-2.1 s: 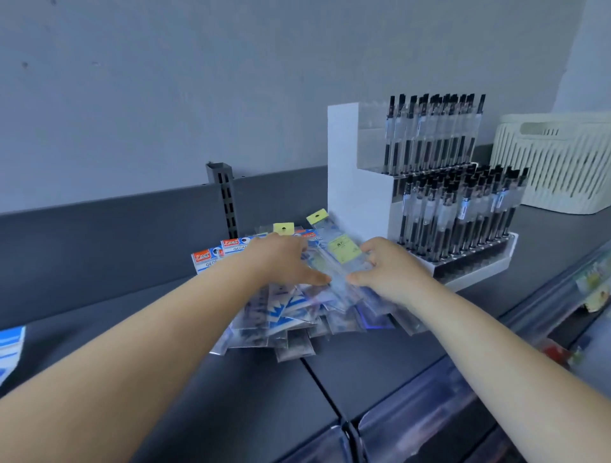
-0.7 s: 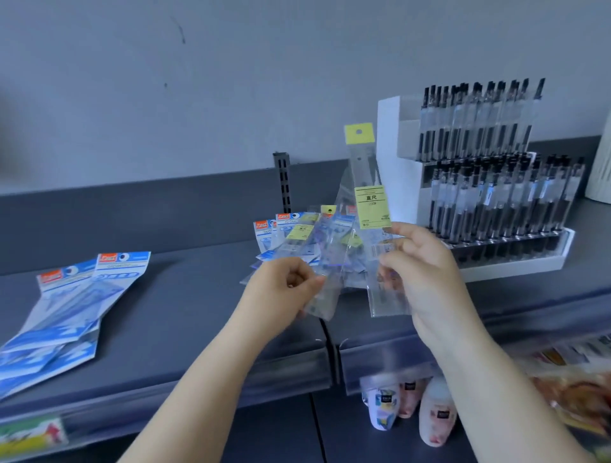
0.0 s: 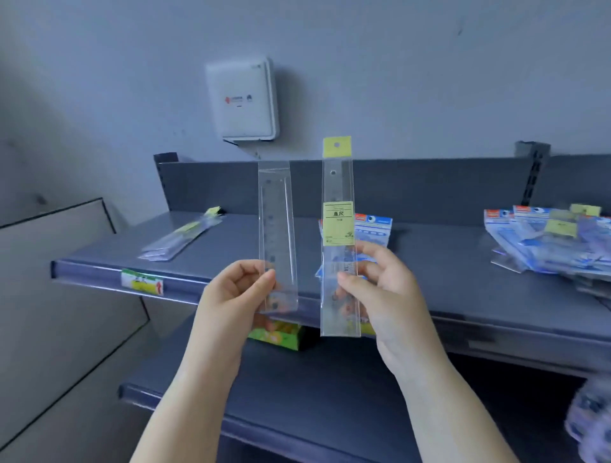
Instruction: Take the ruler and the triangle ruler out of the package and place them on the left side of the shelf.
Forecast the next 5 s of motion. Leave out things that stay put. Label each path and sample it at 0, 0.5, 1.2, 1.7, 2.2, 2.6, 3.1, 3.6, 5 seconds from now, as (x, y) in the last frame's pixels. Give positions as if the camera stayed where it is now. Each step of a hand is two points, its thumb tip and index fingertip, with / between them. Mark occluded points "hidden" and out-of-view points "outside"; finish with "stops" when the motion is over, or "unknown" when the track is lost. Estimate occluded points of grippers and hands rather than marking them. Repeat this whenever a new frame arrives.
long ruler with yellow label: (339, 237) (206, 233) (190, 199) (181, 196) (178, 235) stops
clear ruler in plastic sleeve: (278, 237) (126, 239) (126, 203) hidden hidden hidden hidden hidden hidden
left hand: (272, 272)/(275, 274) (122, 278)/(126, 278) (122, 223)/(122, 222) (152, 218)/(154, 216) (155, 233)/(166, 230) (208, 220)/(220, 206) (361, 274)/(371, 236) (522, 274)/(530, 240) outside
right hand: (337, 274)/(340, 242) (191, 262)/(191, 236) (170, 216)/(168, 198) (158, 210)/(159, 192) (172, 216)/(191, 202) (220, 222)/(234, 215) (373, 282)/(392, 247) (552, 303)/(582, 268) outside

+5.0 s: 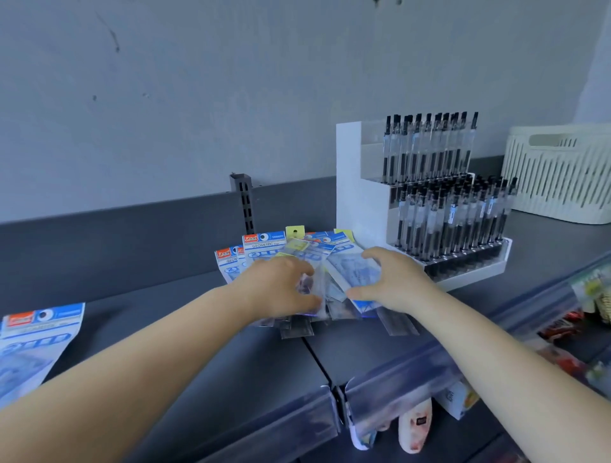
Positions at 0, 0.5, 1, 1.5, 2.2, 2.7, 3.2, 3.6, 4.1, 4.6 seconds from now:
blue triangle ruler pack: (353, 272) (372, 254) (389, 242) (333, 243) (52, 337) outside outside stops
purple-tinted ruler in sleeve: hidden hidden (303, 246) (197, 246) outside hidden hidden outside hidden hidden
left hand: (321, 296)/(312, 281) (314, 296)/(307, 258) (286, 264)/(299, 257) (204, 283)/(197, 266) outside unknown
right hand: (344, 291)/(360, 250) (391, 261)/(393, 254) (388, 273)/(394, 266) (298, 292)/(307, 282) outside outside outside unknown

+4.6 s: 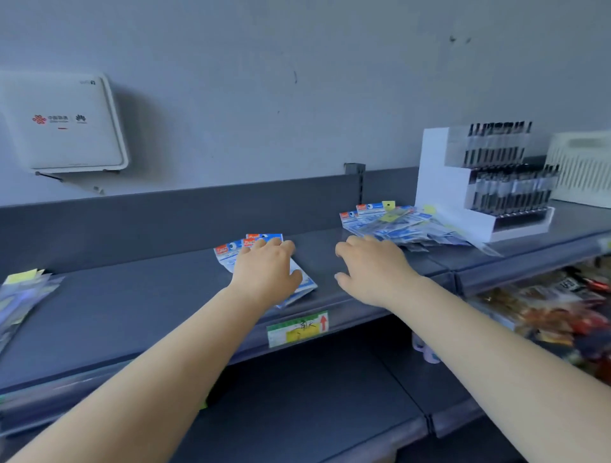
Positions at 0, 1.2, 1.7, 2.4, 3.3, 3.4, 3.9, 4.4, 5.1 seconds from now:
blue triangle ruler pack: hidden (401, 232) (395, 208) (355, 219) (278, 263) stops
short ruler with yellow label: hidden (388, 219) (381, 185) (333, 219) (189, 257) (153, 272) (32, 283) outside outside
purple-tinted ruler in sleeve: hidden hidden hidden hidden (198, 246) (159, 252) (47, 268) (18, 255) hidden
left hand: (298, 262)/(292, 245) (393, 227)/(380, 221) (389, 197)/(382, 197) (334, 218)/(338, 222) (195, 263)/(203, 258) (160, 276)/(168, 271) (15, 291)/(23, 288) outside outside/(7, 277)
right hand: (333, 263)/(335, 248) (411, 223)/(415, 221) (405, 203)/(415, 199) (372, 219)/(373, 215) (201, 231)/(199, 237) (166, 247)/(164, 248) (49, 273)/(48, 267) (26, 263)/(24, 255) (55, 272)/(56, 266)

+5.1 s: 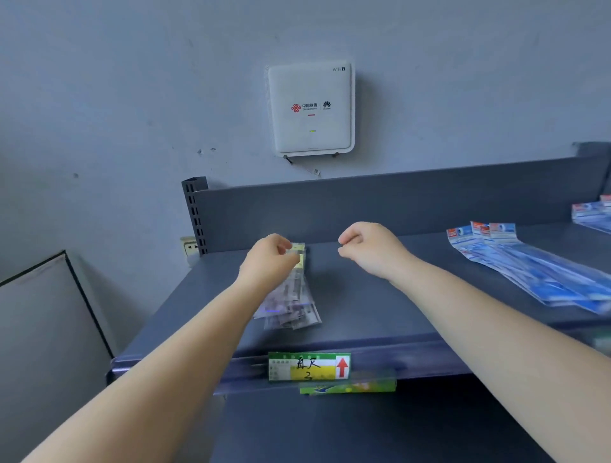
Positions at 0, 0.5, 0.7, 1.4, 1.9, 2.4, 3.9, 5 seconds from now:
short ruler with yellow label: (289, 282) (301, 276) (301, 276) hidden hidden hidden hidden hidden
blue triangle ruler pack: hidden hidden hidden hidden outside outside outside (509, 217)
left hand: (294, 252)/(293, 244) (457, 253)/(445, 240) (541, 257)/(526, 244) outside outside outside outside (519, 237)/(523, 225)
right hand: (343, 244)/(338, 239) (521, 253)/(513, 242) outside outside outside outside outside (604, 216)/outside

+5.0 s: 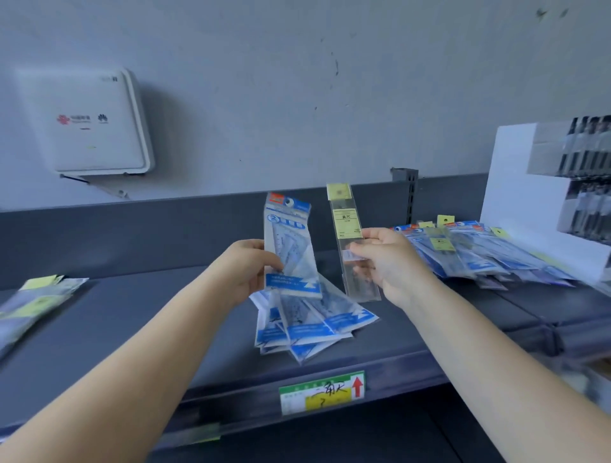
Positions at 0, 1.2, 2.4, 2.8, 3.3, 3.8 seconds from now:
blue triangle ruler pack: (289, 245) (295, 274) stops
short ruler with yellow label: (351, 242) (55, 298) outside hidden hidden hidden
left hand: (278, 270)/(287, 256) outside (183, 267)/(189, 250) (356, 265)/(357, 244) (462, 248)/(455, 224) (467, 252)/(443, 247)
right hand: (349, 246)/(352, 234) (65, 304)/(89, 279) (251, 278)/(258, 263) (416, 285)/(418, 263) (495, 259)/(497, 235) (484, 246)/(483, 234)

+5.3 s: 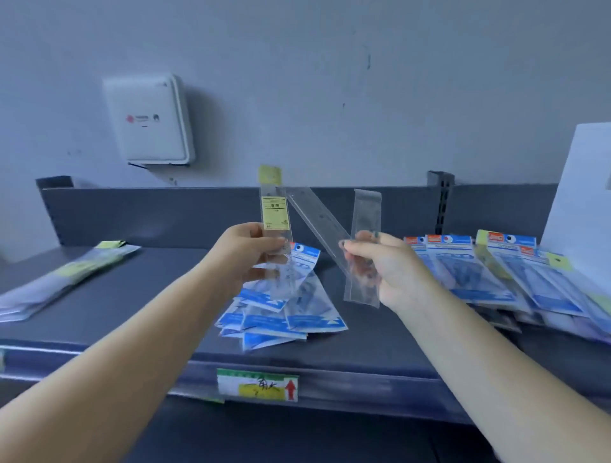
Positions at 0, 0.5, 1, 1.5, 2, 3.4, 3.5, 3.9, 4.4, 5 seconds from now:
short ruler with yellow label: (277, 229) (19, 263) outside (13, 277) hidden hidden hidden hidden hidden hidden
clear ruler in plastic sleeve: (327, 229) (76, 246) (31, 238) (37, 235) (37, 239) hidden hidden hidden hidden hidden
clear ruler in plastic sleeve: (365, 248) (122, 268) (73, 257) (72, 250) (68, 241) hidden hidden hidden hidden hidden
left hand: (283, 242)/(287, 237) (26, 274)/(32, 264) outside (23, 221)/(36, 224) (34, 235)/(36, 235) (237, 268)/(246, 237) (264, 277)/(273, 244) (386, 291)/(388, 254) (454, 281)/(460, 258) (495, 288)/(480, 278)
right hand: (341, 245)/(357, 236) (96, 264)/(120, 255) (50, 252)/(70, 245) (46, 248)/(66, 241) (77, 238)/(58, 229) (252, 287)/(268, 242) (282, 299)/(300, 258) (403, 316)/(423, 287) (506, 300)/(519, 279) (571, 297)/(571, 286)

